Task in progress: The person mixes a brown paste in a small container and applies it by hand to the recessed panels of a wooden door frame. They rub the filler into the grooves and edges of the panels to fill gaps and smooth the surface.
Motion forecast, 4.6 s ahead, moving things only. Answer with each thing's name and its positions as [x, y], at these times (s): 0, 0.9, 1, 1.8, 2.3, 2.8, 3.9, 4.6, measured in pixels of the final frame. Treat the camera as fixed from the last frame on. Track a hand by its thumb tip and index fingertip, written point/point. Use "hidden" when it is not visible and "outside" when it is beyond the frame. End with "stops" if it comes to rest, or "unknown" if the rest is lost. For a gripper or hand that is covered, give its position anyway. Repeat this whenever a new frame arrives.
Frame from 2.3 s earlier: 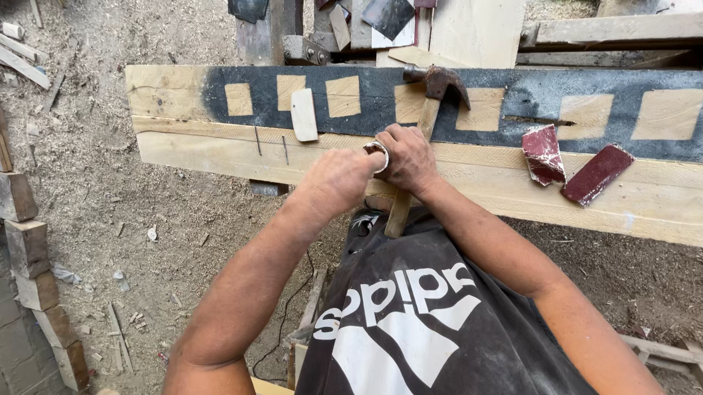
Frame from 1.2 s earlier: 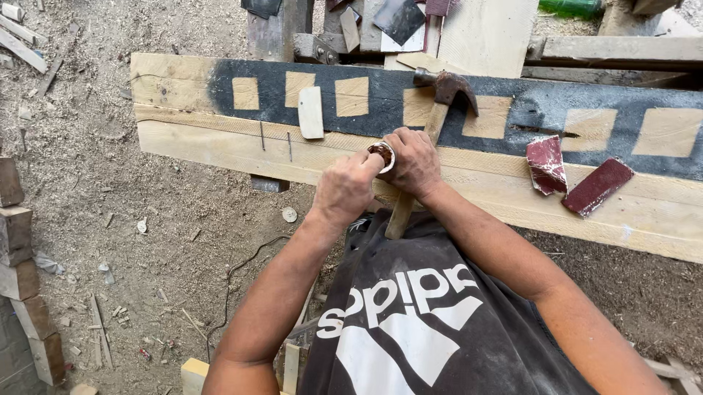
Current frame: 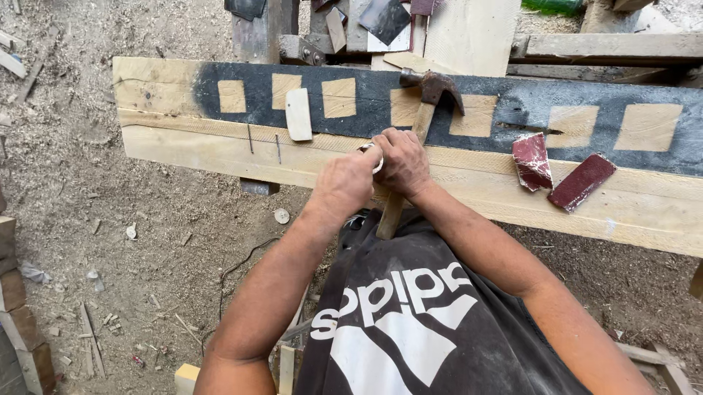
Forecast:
small scissors: hidden hidden hidden [367, 168] [364, 167] [363, 151] [365, 166] [358, 165]
left hand: [366, 169]/[373, 160] [357, 173]/[359, 169] [363, 169]/[367, 166] [360, 163]/[359, 170] [368, 165]/[366, 161] [373, 161]/[378, 154] [363, 167]/[365, 161] [360, 160]/[368, 154]

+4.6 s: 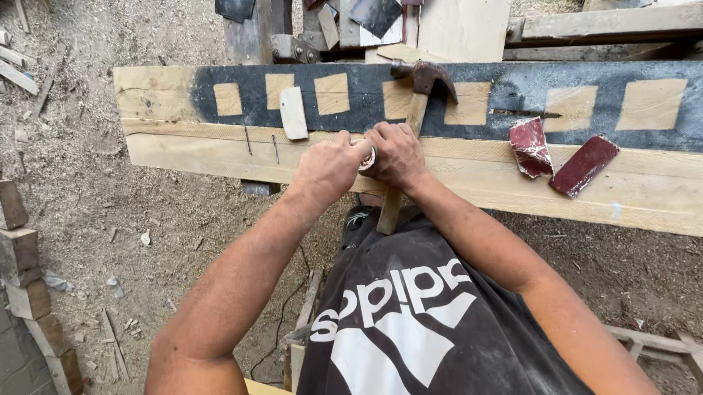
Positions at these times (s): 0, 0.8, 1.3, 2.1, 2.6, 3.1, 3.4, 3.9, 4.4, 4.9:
small scissors: [350, 164] [343, 164] [353, 167] [352, 162] [349, 168] [347, 172] [345, 175] [343, 180] [352, 163] [360, 175]
left hand: [352, 159]/[360, 152] [347, 164]/[344, 170] [358, 166]/[353, 166] [349, 177]/[351, 170] [354, 165]/[348, 166] [355, 171]/[363, 165] [347, 178]/[351, 181] [351, 177]/[348, 176] [347, 161]/[347, 164] [363, 187]/[370, 185]

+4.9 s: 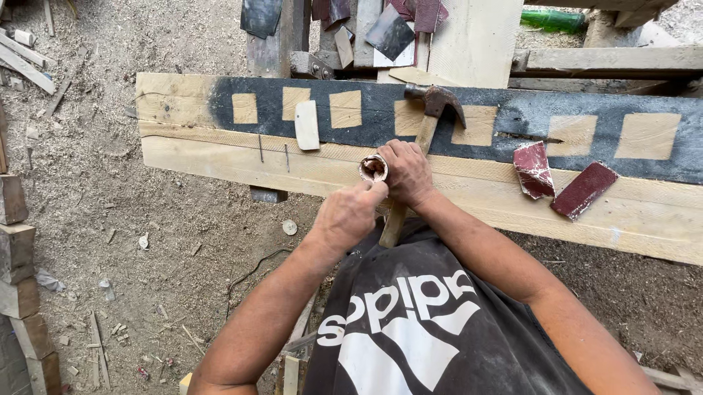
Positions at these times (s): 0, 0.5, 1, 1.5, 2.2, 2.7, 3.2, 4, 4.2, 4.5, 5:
small scissors: [370, 182] [359, 181] [360, 170] [369, 181] hidden hidden [350, 184] [348, 181] [357, 177] [362, 170] [360, 176]
left hand: [373, 194]/[379, 192] [363, 183]/[361, 181] [351, 178]/[360, 175] [368, 195]/[371, 191] [360, 171]/[364, 172] [363, 182]/[367, 171] [350, 172]/[349, 175] [347, 177]/[349, 180] [351, 181]/[356, 181] [355, 179]/[362, 178] [362, 179]/[357, 181]

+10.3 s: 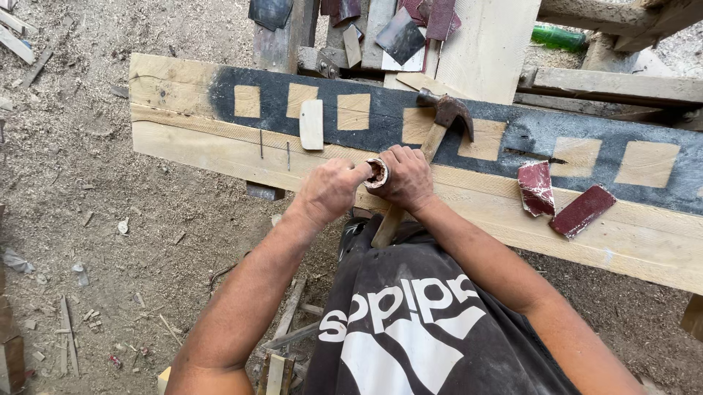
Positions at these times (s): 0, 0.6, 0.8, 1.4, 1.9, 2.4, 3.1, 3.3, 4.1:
left hand: [353, 171]/[362, 173] [364, 183]/[362, 183] [377, 178]/[379, 176] [368, 173]/[375, 170] [366, 195]/[371, 196] [366, 182]/[363, 182] [364, 184]/[369, 180] [366, 168]/[369, 172] [363, 201]/[368, 196]

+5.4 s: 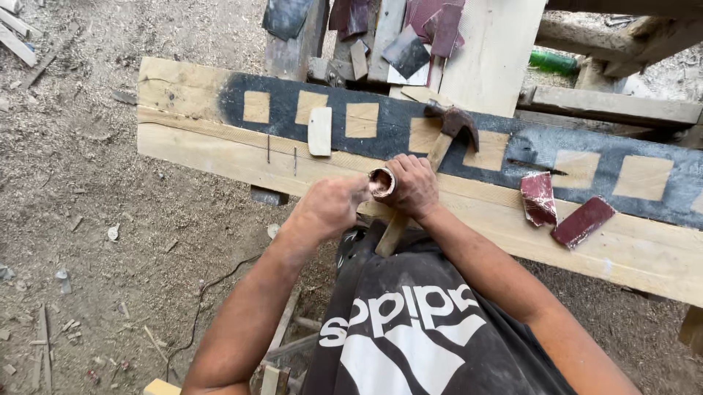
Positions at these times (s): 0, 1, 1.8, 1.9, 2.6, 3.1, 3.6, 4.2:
small round container of brown paste: [381, 183] [380, 173] [397, 194] [436, 216] [497, 248] [500, 225] stops
small scissors: [369, 189] [348, 190] [325, 197] [321, 190] [356, 209] [387, 233] [421, 237] [346, 123]
left hand: [360, 193]/[363, 193] [344, 196]/[343, 196] [319, 195]/[326, 191] [319, 193]/[328, 187] [357, 211]/[358, 213] [381, 241]/[387, 235] [398, 237]/[400, 239] [343, 150]/[352, 122]
right hand: [376, 176]/[386, 164] [368, 175]/[388, 163] [377, 190]/[402, 184] [407, 205]/[441, 208] [465, 241]/[503, 239] [444, 268]/[455, 255] [418, 228]/[414, 231] [442, 211]/[431, 218]

